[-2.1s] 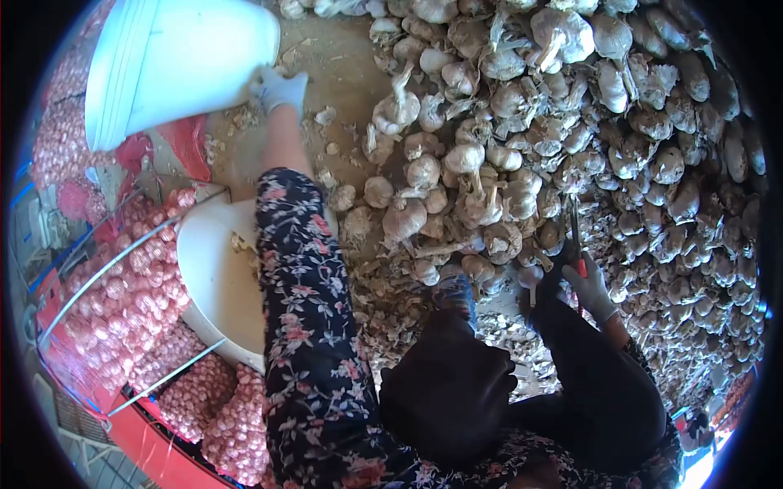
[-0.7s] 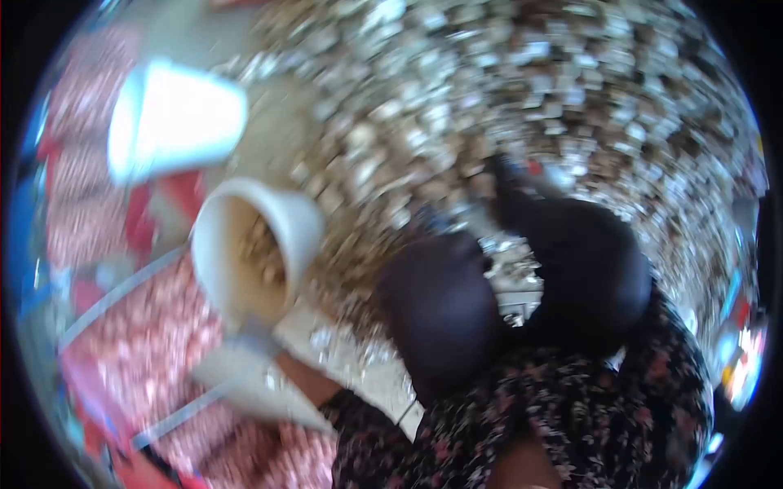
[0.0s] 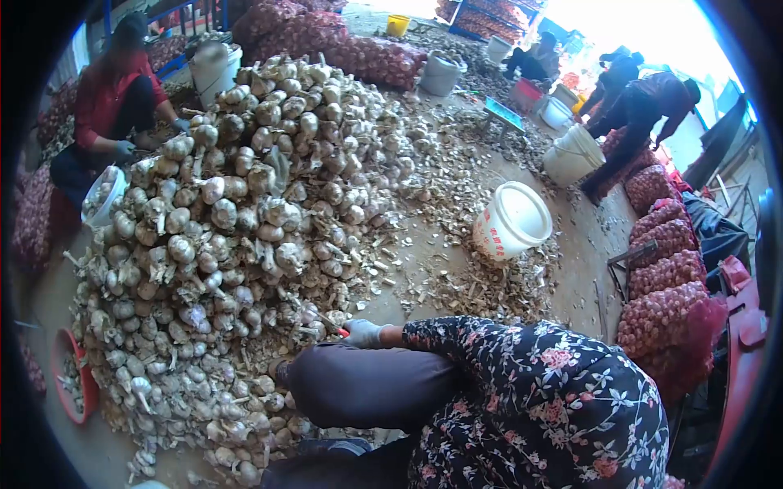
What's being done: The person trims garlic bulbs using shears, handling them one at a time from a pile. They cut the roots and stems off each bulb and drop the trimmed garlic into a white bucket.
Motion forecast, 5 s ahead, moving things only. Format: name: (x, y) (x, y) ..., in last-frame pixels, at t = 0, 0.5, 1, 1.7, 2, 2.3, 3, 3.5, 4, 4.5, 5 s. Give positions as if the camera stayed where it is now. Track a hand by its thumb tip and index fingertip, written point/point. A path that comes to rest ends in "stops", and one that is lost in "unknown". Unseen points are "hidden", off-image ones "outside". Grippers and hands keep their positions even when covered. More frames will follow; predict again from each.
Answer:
red-handled shears: (339, 330) (328, 327) (317, 282) (252, 325) (275, 374) (268, 390) (287, 421) (280, 430) (314, 416) (309, 426) (316, 421)
garlic bulb: hidden hidden hidden hidden hidden hidden (212, 455) outside (267, 464) (271, 468) (278, 461)
left hand: (240, 438)/(216, 444) (216, 455)/(198, 448) (306, 472)/(304, 470) outside (334, 465)/(320, 467) (293, 446)/(277, 450) (229, 460)/(202, 447) outside (277, 463)/(256, 458) (289, 466)/(252, 464) (294, 455)/(261, 454)
right hand: (339, 346)/(347, 337) (328, 338)/(331, 335) (307, 316)/(319, 317) (231, 324)/(232, 328) (281, 388)/(282, 382) (275, 405)/(276, 390) (297, 431)/(297, 419) (293, 444)/(290, 426) (333, 421)/(321, 413) (332, 432)/(322, 416) (340, 429)/(329, 409)

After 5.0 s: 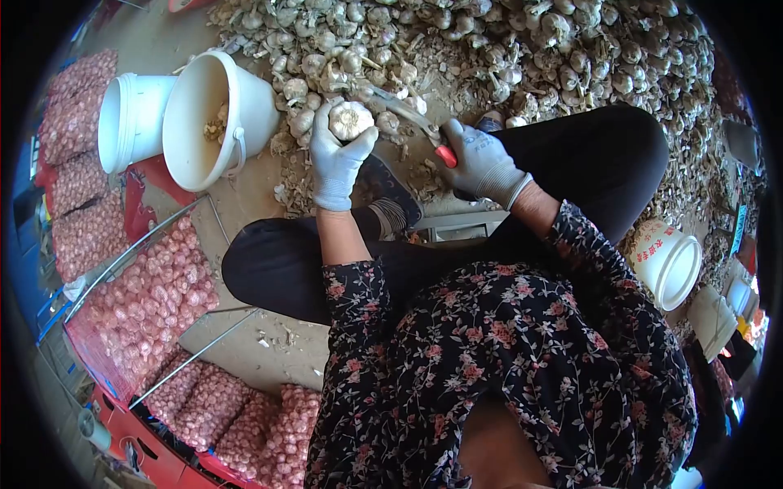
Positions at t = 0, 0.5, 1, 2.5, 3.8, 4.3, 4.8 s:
red-handled shears: (428, 131) (426, 147) (439, 145) (447, 138) (435, 158) (435, 165) (435, 165)
garlic bulb: (350, 120) (366, 132) (321, 127) hidden hidden hidden hidden
garlic bulb: hidden hidden hidden (362, 101) (375, 140) stops
left hand: (372, 130)/(344, 99) (389, 140)/(366, 110) (322, 121)/(319, 114) (353, 94)/(364, 91) (382, 157)/(383, 127) (383, 157)/(387, 127) (384, 155)/(391, 130)
right hand: (436, 161)/(451, 138) (435, 166)/(452, 150) (437, 162)/(452, 157) (446, 165)/(461, 156) (448, 178)/(455, 149) (448, 188)/(453, 165) (445, 186)/(454, 169)

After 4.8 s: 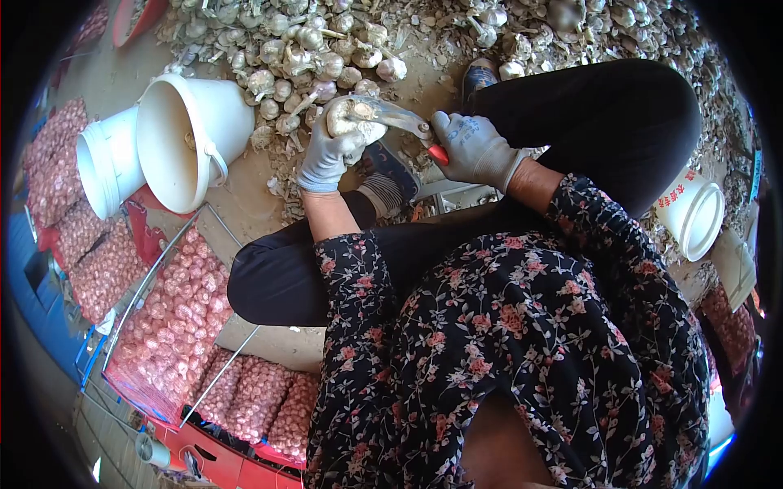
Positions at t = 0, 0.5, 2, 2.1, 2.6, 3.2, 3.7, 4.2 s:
red-handled shears: (422, 128) (421, 130) (418, 104) (419, 106) (424, 110) (406, 122) (420, 108) (445, 127)
garlic bulb: (354, 119) (363, 129) (338, 93) (344, 93) (359, 100) (328, 99) (207, 130) hidden
left hand: (359, 133)/(364, 102) (364, 142)/(366, 106) (357, 108)/(335, 73) (366, 108)/(340, 73) (378, 113)/(355, 81) (311, 98)/(326, 83) (229, 110)/(213, 110) (279, 143)/(260, 160)
right hand: (437, 150)/(443, 129) (433, 147)/(440, 127) (434, 129)/(445, 102) (433, 133)/(445, 104) (435, 129)/(449, 117) (404, 152)/(414, 134) (416, 139)/(429, 150) (438, 154)/(453, 159)

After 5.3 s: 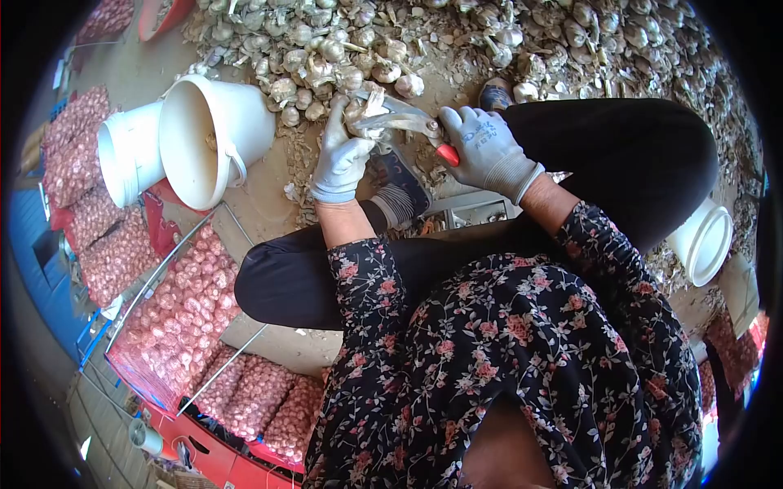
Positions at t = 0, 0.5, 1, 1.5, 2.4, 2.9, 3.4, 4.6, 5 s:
red-handled shears: (431, 127) (443, 114) (454, 95) (454, 116) (457, 126) (447, 125) (446, 139) (462, 128) (458, 136)
garlic bulb: (365, 117) (381, 114) (414, 112) (386, 112) (390, 111) (387, 112) (376, 115) (180, 159) hidden
left hand: (363, 141)/(361, 92) (393, 136)/(378, 91) (425, 143)/(399, 86) (406, 127)/(391, 97) (411, 123)/(384, 95) (411, 123)/(378, 99) (397, 126)/(362, 97) (203, 131)/(197, 135) (354, 105)/(345, 107)
right hand: (443, 151)/(450, 120) (432, 142)/(440, 140) (428, 126)/(423, 113) (447, 150)/(455, 127) (457, 145)/(472, 138) (443, 149)/(455, 146) (454, 163)/(472, 144) (458, 147)/(475, 146) (461, 154)/(479, 150)

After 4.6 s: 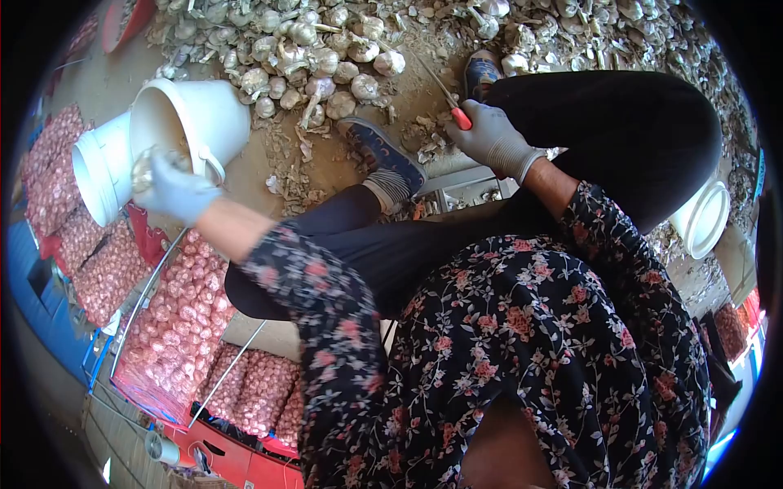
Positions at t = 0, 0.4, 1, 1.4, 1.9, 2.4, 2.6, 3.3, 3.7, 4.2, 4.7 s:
red-handled shears: (451, 103) (447, 111) (423, 106) (432, 115) (444, 114) (433, 112) (450, 115) (436, 107) (450, 110) (430, 110) (442, 107)
garlic bulb: (319, 89) (320, 84) (343, 90) (369, 108) (352, 114) (373, 101) (351, 99) (214, 137) hidden hidden hidden
garlic bulb: hidden hidden hidden hidden hidden hidden hidden (314, 115) (312, 115) (345, 93) (353, 86)
left hand: (168, 139)/(162, 144) (331, 86)/(321, 90) (349, 107)/(346, 78) (378, 127)/(372, 94) (350, 126)/(363, 106) (390, 116)/(374, 86) (362, 110)/(349, 74) (202, 130)/(205, 112) (305, 114)/(290, 110) (363, 100)/(346, 89) (375, 95)/(356, 74)
right hand: (448, 124)/(466, 121) (451, 131)/(470, 125) (436, 132)/(447, 107) (448, 132)/(455, 108) (451, 135)/(465, 118) (442, 135)/(455, 117) (442, 146)/(454, 138) (424, 138)/(441, 144) (438, 137)/(451, 140) (436, 131)/(453, 119) (442, 130)/(454, 115)

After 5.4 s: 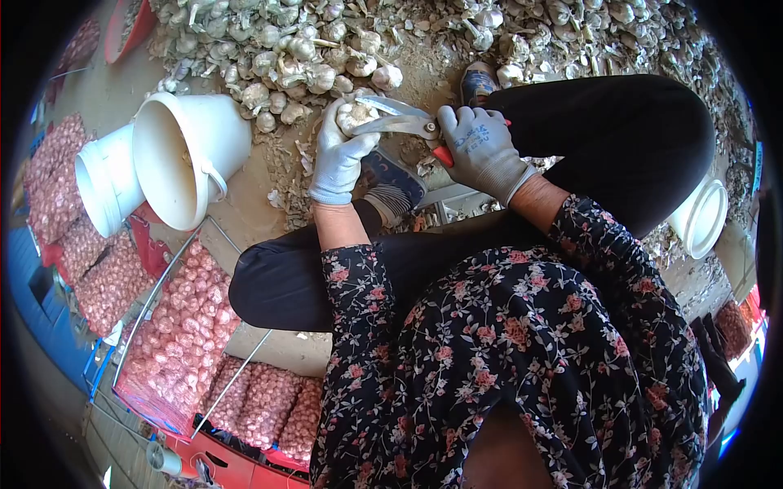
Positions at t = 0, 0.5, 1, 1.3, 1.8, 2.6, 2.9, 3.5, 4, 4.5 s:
red-handled shears: (428, 127) (429, 143) (430, 145) (438, 134) (434, 145) (437, 147) (431, 140) (427, 136) (427, 142) (427, 147)
garlic bulb: (356, 119) (359, 130) (328, 128) (169, 145) hidden hidden hidden hidden hidden hidden
garlic bulb: (294, 114) (294, 114) (294, 114) (294, 114) (302, 128) (339, 121) (351, 114) (340, 116) (354, 130) (352, 129)
left hand: (371, 134)/(354, 94) (376, 146)/(370, 115) (336, 138)/(315, 117) (189, 140)/(185, 152) (317, 123)/(308, 124) (318, 105)/(335, 101) (323, 106)/(342, 94) (376, 122)/(335, 100) (382, 140)/(361, 116) (385, 142)/(372, 120)
right hand: (441, 148)/(454, 125) (444, 162)/(452, 142) (432, 163)/(445, 149) (434, 156)/(449, 150) (443, 161)/(451, 151) (439, 169)/(454, 156) (437, 163)/(453, 143) (435, 163)/(451, 139) (439, 165)/(448, 141) (433, 169)/(447, 149)

